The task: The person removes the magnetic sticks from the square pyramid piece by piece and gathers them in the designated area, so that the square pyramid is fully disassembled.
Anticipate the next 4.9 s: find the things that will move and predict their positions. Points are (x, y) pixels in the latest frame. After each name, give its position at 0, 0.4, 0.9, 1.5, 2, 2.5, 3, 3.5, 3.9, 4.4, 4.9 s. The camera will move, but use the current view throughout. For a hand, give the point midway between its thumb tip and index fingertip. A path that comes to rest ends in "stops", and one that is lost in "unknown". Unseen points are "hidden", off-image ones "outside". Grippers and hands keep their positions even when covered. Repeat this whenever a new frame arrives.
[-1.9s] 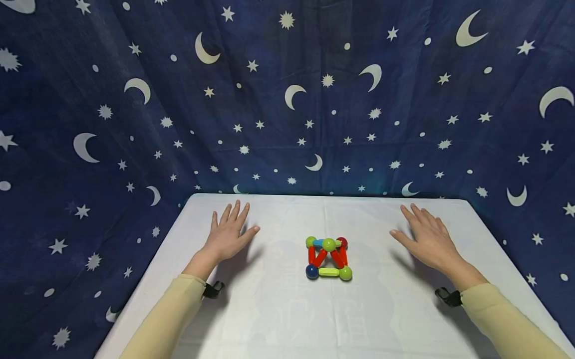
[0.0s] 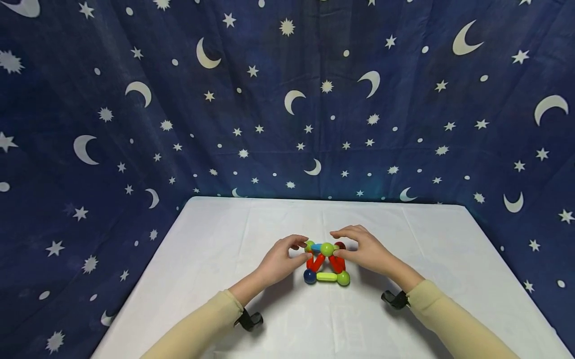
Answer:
red magnetic stick: (318, 262) (319, 261) (315, 258) (310, 254) (310, 252) (309, 252) (310, 251) (308, 250) (300, 251) (302, 250) (312, 239)
left hand: (311, 248) (321, 260) (322, 261) (318, 253) (318, 255) (318, 254) (318, 254) (316, 252) (307, 249) (303, 257) (305, 243)
right hand: (334, 245) (330, 248) (328, 251) (322, 249) (322, 248) (322, 249) (321, 250) (322, 249) (321, 249) (324, 250) (324, 253)

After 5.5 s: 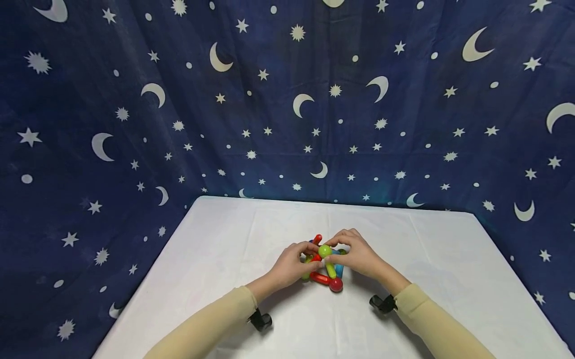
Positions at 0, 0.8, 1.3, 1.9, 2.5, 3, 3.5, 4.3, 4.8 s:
green magnetic ball: (325, 251) (331, 248) (331, 247) (332, 247) (331, 246) (330, 249) (332, 247) (334, 251) (336, 246)
red magnetic stick: (317, 240) (327, 236) (328, 235) (328, 235) (328, 235) (340, 238) (345, 239) (347, 242) hidden
left hand: (324, 258) (329, 254) (328, 252) (314, 246) (308, 253) (311, 249) (320, 250) (333, 258) (334, 253)
right hand: (327, 254) (333, 250) (333, 250) (333, 250) (331, 248) (332, 251) (333, 249) (337, 253) (339, 248)

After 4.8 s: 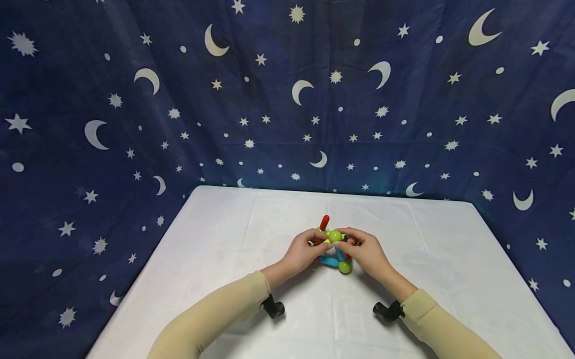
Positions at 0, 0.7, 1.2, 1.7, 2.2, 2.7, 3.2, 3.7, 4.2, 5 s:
green magnetic ball: (335, 236) (339, 235) (349, 240) (353, 245) (354, 246) (356, 246) (355, 247) (351, 250) (360, 246) (379, 225)
red magnetic stick: hidden hidden (350, 232) (351, 234) (351, 234) (351, 234) (349, 236) (347, 239) stops
left hand: (332, 243) (326, 239) (322, 234) (352, 250) (356, 254) (356, 253) (353, 254) (349, 256) (343, 254) (336, 254)
right hand: (338, 239) (341, 238) (351, 243) (357, 247) (358, 248) (359, 248) (358, 250) (355, 253) (364, 247) (383, 226)

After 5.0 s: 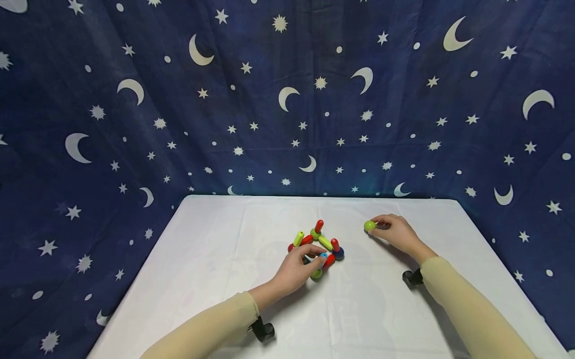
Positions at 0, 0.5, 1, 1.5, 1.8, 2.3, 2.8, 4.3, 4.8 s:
left hand: (328, 257) (328, 256) (327, 257) (328, 256) (328, 256) (328, 256) (328, 257) (324, 265) (323, 270)
right hand: (373, 227) (369, 227) (368, 228) (368, 229) (369, 229) (369, 229) (368, 229) (326, 263) (330, 260)

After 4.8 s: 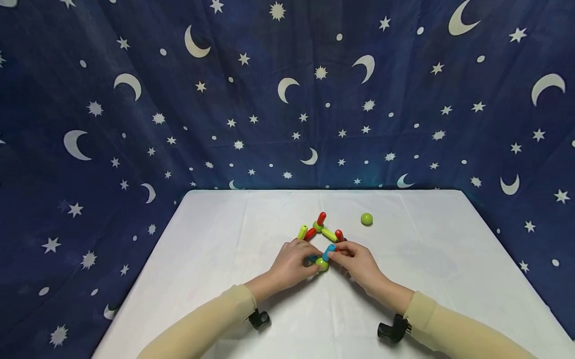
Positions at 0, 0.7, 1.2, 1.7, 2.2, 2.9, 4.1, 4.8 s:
blue magnetic stick: (329, 251) (349, 251) (351, 248) (355, 251) (356, 251) (355, 251) (356, 252) (376, 243)
left hand: (325, 263) (342, 260) stops
right hand: (332, 253) (353, 251) (355, 248) (360, 251) (360, 251) (360, 251) (359, 252) (378, 240)

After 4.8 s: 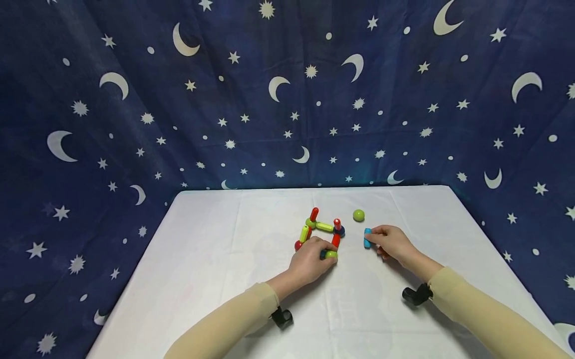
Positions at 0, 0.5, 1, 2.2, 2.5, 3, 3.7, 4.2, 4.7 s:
magnetic stick-and-ball pyramid frame: (320, 238) (315, 237) (313, 237) (299, 236) stops
red magnetic stick: (337, 225) (334, 227) (331, 228) (315, 235) (325, 236) stops
left hand: (338, 257) (329, 257) (322, 257) (295, 254) (294, 254) (316, 246) stops
right hand: (369, 236) (367, 237) (367, 236) (315, 237) (324, 236) (328, 237) stops

